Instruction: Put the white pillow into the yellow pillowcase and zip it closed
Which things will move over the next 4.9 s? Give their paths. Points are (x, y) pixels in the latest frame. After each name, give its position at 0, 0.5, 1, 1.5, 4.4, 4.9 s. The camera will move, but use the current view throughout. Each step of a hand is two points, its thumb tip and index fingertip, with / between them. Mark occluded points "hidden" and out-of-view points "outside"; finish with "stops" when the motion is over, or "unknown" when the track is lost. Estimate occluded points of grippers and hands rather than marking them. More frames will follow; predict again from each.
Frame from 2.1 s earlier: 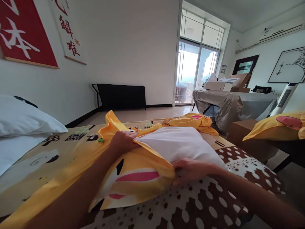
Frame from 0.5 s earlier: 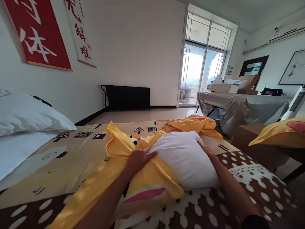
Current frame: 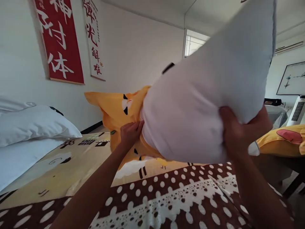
white pillow with dark patch: (207, 99) (154, 171) (155, 174) (154, 162) stops
yellow cartoon pillowcase: (126, 121) (157, 136) (157, 136) (154, 138) (149, 158) (151, 153)
left hand: (142, 124)/(139, 131) (122, 160)/(121, 158) (153, 167)/(158, 165) (157, 166)/(159, 169) (120, 158)/(118, 157) (139, 155)/(137, 160)
right hand: (219, 109)/(232, 104) (151, 192)/(153, 191) (155, 158)/(156, 155) (166, 150)/(166, 152) (184, 154)/(184, 155) (171, 153)/(171, 155)

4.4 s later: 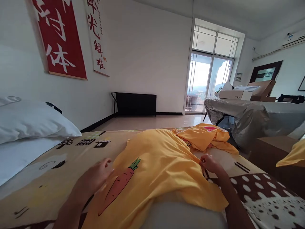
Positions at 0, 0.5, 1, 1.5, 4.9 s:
white pillow with dark patch: (174, 207) (174, 207) (174, 207) (174, 207) (159, 177)
yellow cartoon pillowcase: (155, 169) (159, 166) (156, 163) (156, 164) (150, 145)
left hand: (118, 170)/(115, 167) (142, 167)/(140, 174) (137, 161)/(139, 161) (144, 161)/(143, 164) (131, 165)/(128, 166)
right hand: (199, 163)/(200, 165) (185, 164)/(184, 166) (188, 152)/(187, 155) (180, 161)/(179, 164) unknown

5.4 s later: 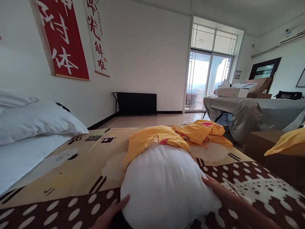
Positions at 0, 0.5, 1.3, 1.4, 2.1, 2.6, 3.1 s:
white pillow with dark patch: (167, 181) (157, 124) (160, 148) (159, 153) (158, 158) (157, 163) (156, 158)
right hand: (202, 176)/(198, 175) (205, 126)/(201, 118) (205, 136)/(201, 134) (199, 138)/(196, 140) (170, 153)/(167, 159) (165, 157)/(163, 158) (146, 187)/(144, 168)

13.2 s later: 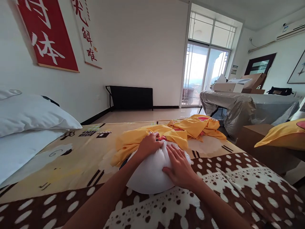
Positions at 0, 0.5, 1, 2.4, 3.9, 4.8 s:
white pillow with dark patch: (156, 169) (156, 170) (154, 167) (161, 164) (158, 168) (158, 154)
yellow cartoon pillowcase: (148, 137) (150, 137) (150, 137) (153, 137) (147, 139) (141, 130)
left hand: (161, 143)/(161, 139) (161, 142)/(160, 145) (148, 145)/(155, 142) (148, 141)/(149, 136) (157, 149)/(157, 151) (163, 125)/(162, 127)
right hand: (164, 170)/(165, 149) (166, 163)/(167, 146) (149, 161)/(148, 147) (147, 160)/(147, 151) (160, 180)/(159, 162) (145, 152)/(153, 134)

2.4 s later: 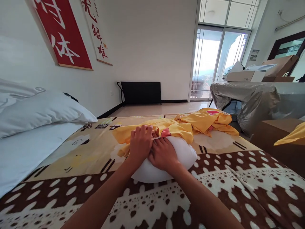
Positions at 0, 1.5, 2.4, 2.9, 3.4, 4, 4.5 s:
white pillow with dark patch: (163, 158) (159, 162) (160, 148) (174, 157) (196, 154) (201, 143) (209, 143)
yellow cartoon pillowcase: (155, 130) (149, 133) (142, 123) (165, 124) (182, 120) (186, 113) (202, 114)
left hand: (150, 135)/(151, 129) (158, 142)/(159, 144) (164, 118)/(164, 121) (131, 149)/(137, 147) (179, 135)/(180, 129) (187, 114)/(189, 112) (196, 120)/(197, 119)
right hand: (150, 153)/(150, 144) (162, 174)/(160, 155) (146, 146)/(155, 128) (180, 148)/(189, 135) (210, 166)/(207, 155) (182, 144)/(188, 126) (201, 127)/(203, 122)

